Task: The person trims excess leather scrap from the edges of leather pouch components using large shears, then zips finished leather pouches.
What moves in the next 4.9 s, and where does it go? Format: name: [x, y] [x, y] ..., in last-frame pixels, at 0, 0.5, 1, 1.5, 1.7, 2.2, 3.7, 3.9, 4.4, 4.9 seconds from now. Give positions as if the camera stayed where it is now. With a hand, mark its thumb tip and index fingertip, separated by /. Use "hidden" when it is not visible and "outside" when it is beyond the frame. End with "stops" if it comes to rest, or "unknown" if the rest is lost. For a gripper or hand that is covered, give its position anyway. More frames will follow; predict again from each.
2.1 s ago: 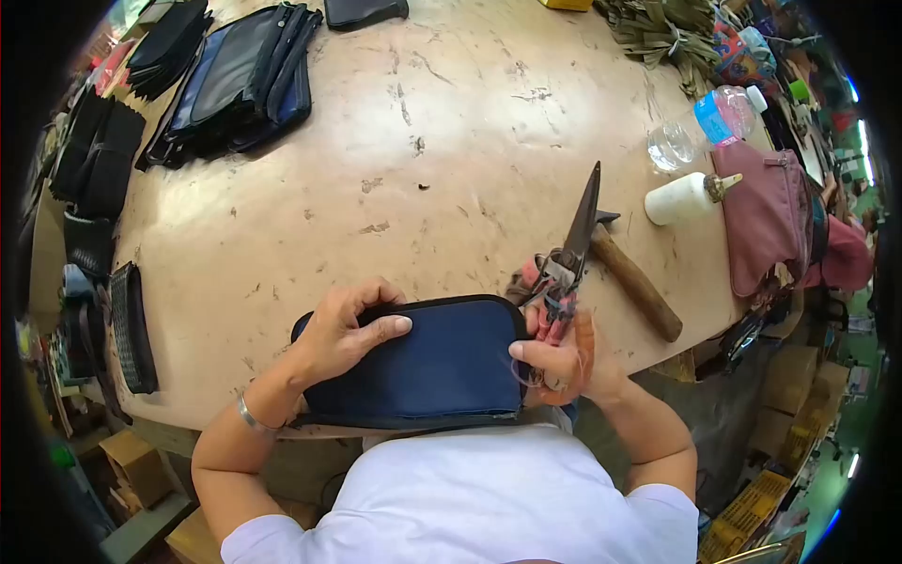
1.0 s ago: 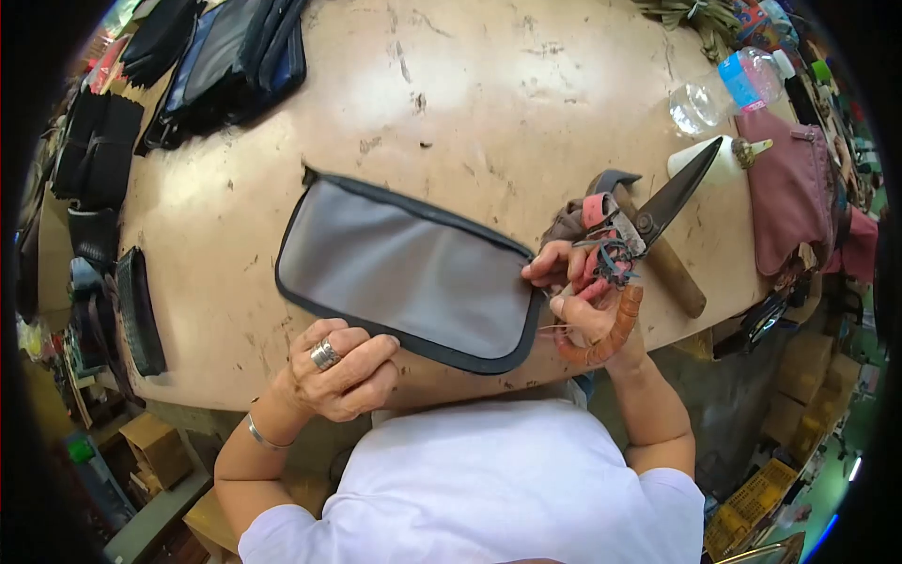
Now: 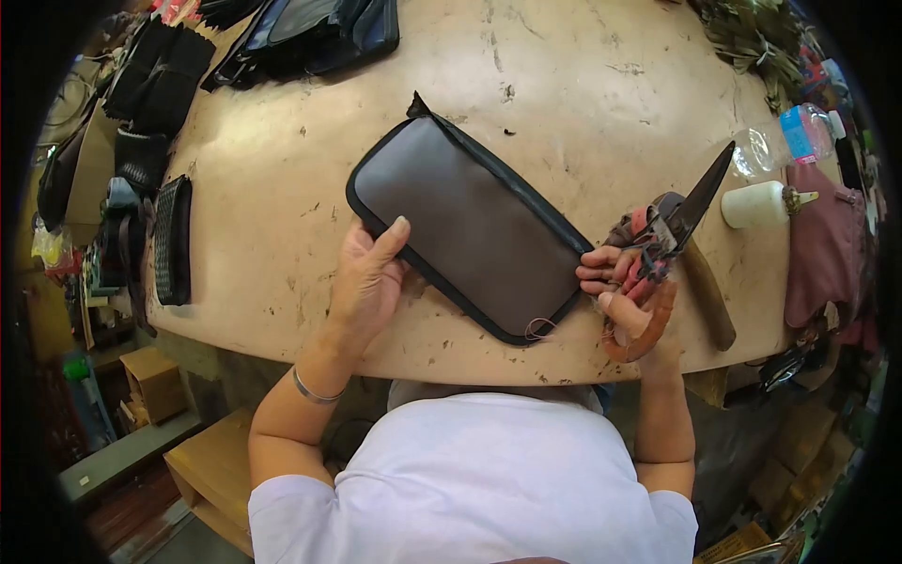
blue and brown leather pouch: [465, 226] [462, 339] [500, 345] [498, 349] [501, 351] [495, 348] [501, 366] [503, 367] [503, 365] [497, 342]
large shears with wrapped handles: [660, 247] [638, 341] [609, 378] [602, 378] [603, 380] [600, 380] [629, 366] [625, 359] [639, 354] [650, 347]
left hand: [400, 220]/[394, 190] [535, 326]/[512, 316] [568, 301]/[572, 293] [557, 302]/[571, 289] [558, 303]/[573, 293] [560, 298]/[567, 292] [574, 338]/[565, 334] [578, 340]/[571, 336] [579, 343]/[556, 331] [559, 332]/[550, 302]
right hand: [607, 297]/[613, 275] [610, 394]/[616, 362] [582, 442]/[611, 410] [577, 444]/[608, 410] [576, 446]/[608, 411] [573, 428]/[606, 408] [621, 417]/[645, 399] [619, 407]/[641, 384] [638, 400]/[659, 383] [650, 380]/[670, 382]

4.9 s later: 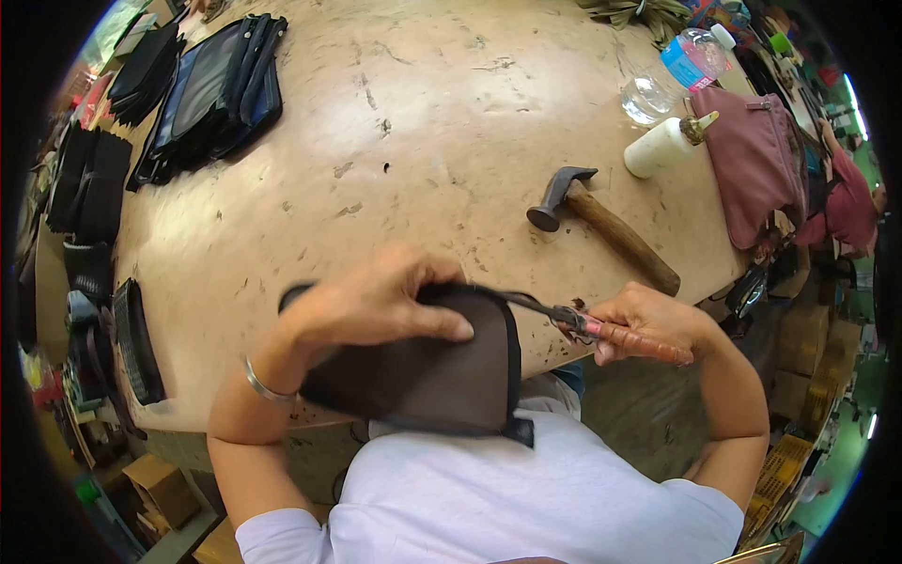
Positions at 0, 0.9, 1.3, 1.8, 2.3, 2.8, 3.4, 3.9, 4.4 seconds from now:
blue and brown leather pouch: [416, 361] [385, 299] [396, 303] [395, 306] [402, 307] [403, 305] [411, 306] [422, 304] [441, 310]
large shears with wrapped handles: [575, 321] [581, 346] [575, 348] [577, 352] [576, 351] [575, 348] [572, 336] [566, 321] [559, 309]
thin black leather strip: hidden hidden hidden hidden hidden [544, 306] [534, 287] [537, 283] [533, 279]
left hand: [468, 336]/[457, 311] [382, 353]/[370, 305] [394, 352]/[384, 310] [392, 354]/[382, 316] [402, 359]/[397, 319] [406, 357]/[401, 318] [413, 360]/[413, 317] [429, 363]/[427, 317] [447, 363]/[446, 331]
right hand: [581, 354]/[611, 347] [585, 380]/[596, 381] [583, 396]/[591, 376] [582, 399]/[599, 378] [582, 394]/[604, 375] [578, 381]/[603, 372] [575, 373]/[598, 358] [565, 359]/[587, 345] [560, 351]/[583, 339]

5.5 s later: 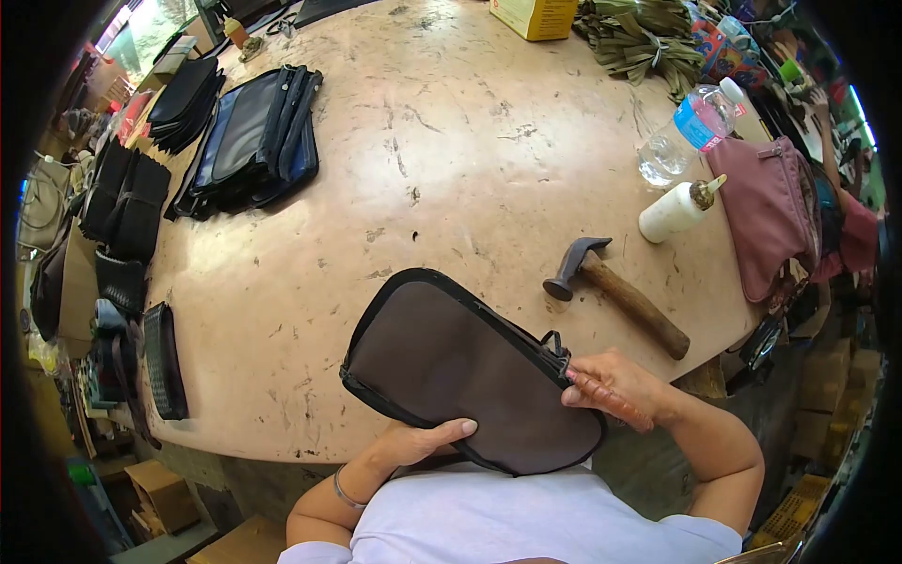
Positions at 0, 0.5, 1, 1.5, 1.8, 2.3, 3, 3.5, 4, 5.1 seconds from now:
blue and brown leather pouch: [465, 374] [467, 376] [466, 377] [472, 367] [466, 362] [458, 367] [462, 375] [457, 377] [458, 383] [389, 346]
large shears with wrapped handles: [561, 369] [552, 367] [549, 366] [542, 338] [538, 330] [529, 337] [545, 338] [562, 336] [565, 330] [581, 300]
thin black leather strip: [552, 336] [541, 318] [540, 316] [535, 285] [534, 295] [535, 302] [550, 311] [559, 309] [557, 304] [521, 316]
left hand: [470, 423]/[471, 392] [438, 392]/[437, 352] [441, 394]/[433, 350] [445, 381]/[437, 335] [442, 371]/[431, 323] [430, 370]/[428, 321] [440, 390]/[438, 334] [439, 395]/[437, 336] [437, 397]/[438, 339] [330, 360]/[339, 318]
right hand: [555, 397]/[584, 400] [540, 394]/[560, 396] [539, 391]/[559, 396] [533, 362]/[549, 365] [537, 353]/[555, 370] [523, 362]/[535, 367] [543, 368]/[558, 361] [563, 371]/[587, 365] [571, 366]/[592, 354] [590, 333]/[604, 311]

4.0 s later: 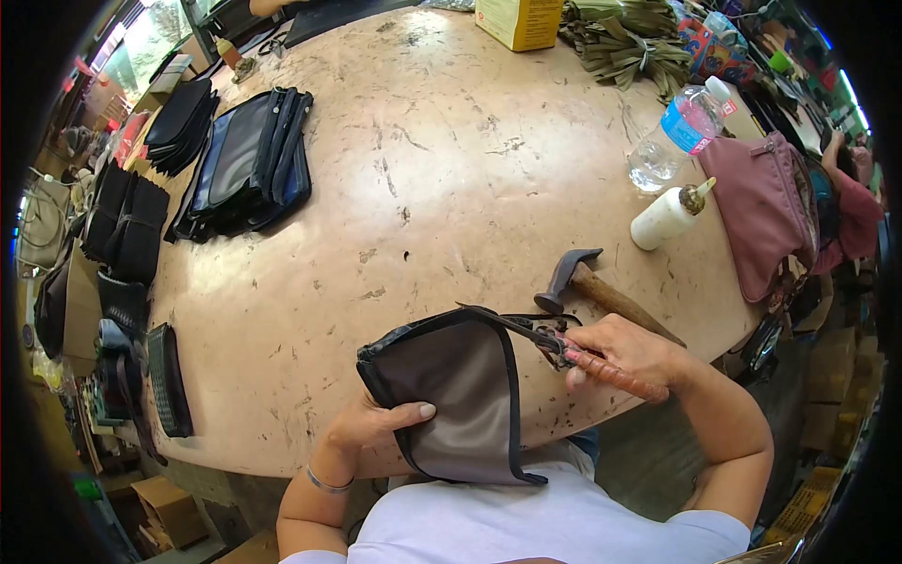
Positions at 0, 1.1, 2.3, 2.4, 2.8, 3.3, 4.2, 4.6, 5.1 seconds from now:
blue and brown leather pouch: [451, 399] [382, 365] [226, 395] [357, 363] [392, 365] [400, 317] stops
large shears with wrapped handles: [554, 344] [570, 314] [614, 364] [589, 376] [542, 367] [531, 370] [505, 428] [496, 420] [493, 422]
thin black leather strip: [550, 317] [512, 333] [525, 353] [528, 356] [573, 353] [518, 337] stops
left hand: [430, 414]/[430, 357] [325, 380]/[333, 339] [295, 420]/[243, 394] [401, 427]/[388, 368] [345, 352]/[332, 314] [356, 363]/[360, 324] [401, 408]/[377, 348] [398, 409]/[383, 352] [398, 409]/[386, 353]
right hand: [560, 381]/[583, 367] [579, 346]/[594, 324] [602, 391]/[609, 357] [573, 413]/[567, 375] [540, 403]/[548, 383] [528, 400]/[535, 378] [507, 431]/[534, 451] [497, 408]/[504, 444] [493, 427]/[503, 445]

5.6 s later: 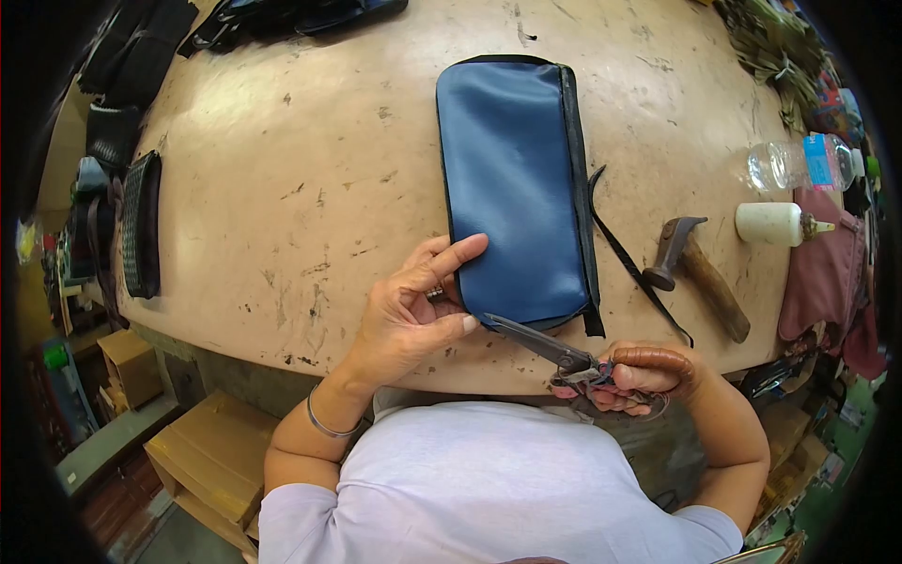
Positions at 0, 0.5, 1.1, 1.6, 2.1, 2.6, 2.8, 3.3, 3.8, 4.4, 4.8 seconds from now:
blue and brown leather pouch: [514, 193] [527, 204] [527, 205] [531, 206] [549, 216] [575, 234] [573, 241] [564, 247] [561, 247] [557, 254] [559, 258]
large shears with wrapped handles: [588, 371] [595, 378] [595, 378] [586, 380] [595, 396] [606, 409] [606, 413] [601, 411] [601, 409] [596, 407] [592, 407]
left hand: [474, 324]/[481, 238] [481, 335]/[492, 251] [482, 333]/[493, 253] [486, 337]/[496, 257] [514, 339]/[525, 266] [537, 351]/[551, 278] [559, 360]/[562, 268] [560, 365]/[566, 273] [558, 367]/[564, 275] [550, 358]/[527, 249] [547, 360]/[533, 258]
right hand: [612, 372]/[572, 397] [625, 379]/[600, 412] [624, 381]/[616, 410] [607, 384]/[596, 412] [625, 410]/[610, 433] [622, 424]/[595, 439] [622, 433]/[628, 448] [612, 430]/[617, 443] [612, 425]/[591, 438] [611, 420]/[602, 444] [603, 410]/[601, 442]

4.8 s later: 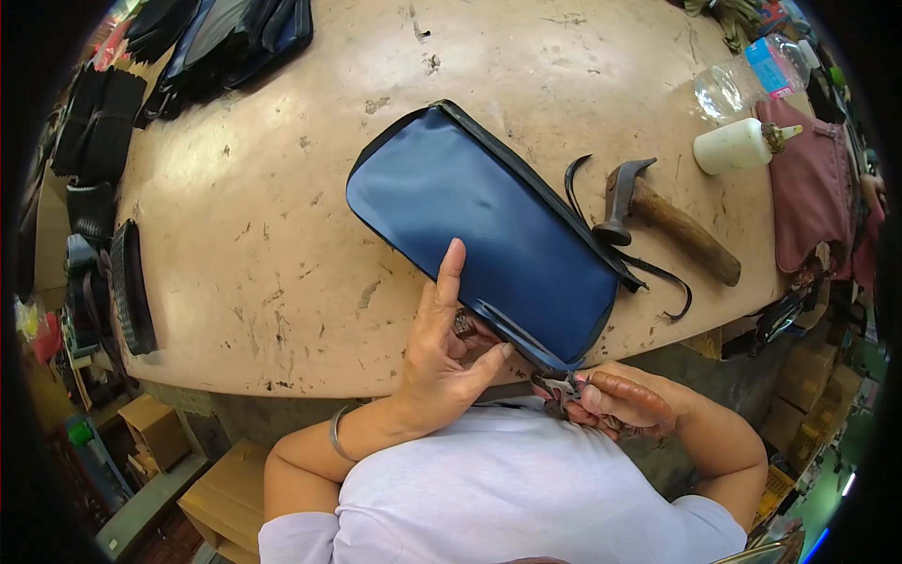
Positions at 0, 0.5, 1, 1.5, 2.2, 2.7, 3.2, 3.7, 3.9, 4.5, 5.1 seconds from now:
blue and brown leather pouch: [483, 235] [484, 239] [485, 237] [485, 237] [489, 236] [486, 235] [491, 235] [500, 242] [499, 244] [419, 230] [386, 247]
large shears with wrapped handles: [562, 386] [559, 385] [561, 385] [550, 375] [543, 372] [535, 365] [527, 362] [515, 360] [509, 359] [463, 342] [432, 356]
left hand: [499, 344]/[453, 241] [480, 325]/[417, 222] [472, 330]/[430, 232] [471, 324]/[415, 223] [457, 325]/[422, 231] [445, 311]/[375, 218] [450, 319]/[382, 224] [439, 313]/[380, 216] [435, 311]/[374, 215] [344, 295]/[319, 222] [329, 317]/[288, 258]
right hand: [571, 388]/[584, 423] [567, 394]/[599, 423] [563, 399]/[610, 425] [556, 379]/[534, 401] [548, 380]/[527, 399] [544, 370]/[551, 409] [535, 369]/[520, 398] [528, 364]/[528, 401] [522, 363]/[540, 408] [466, 348]/[515, 379] [424, 377]/[492, 388]

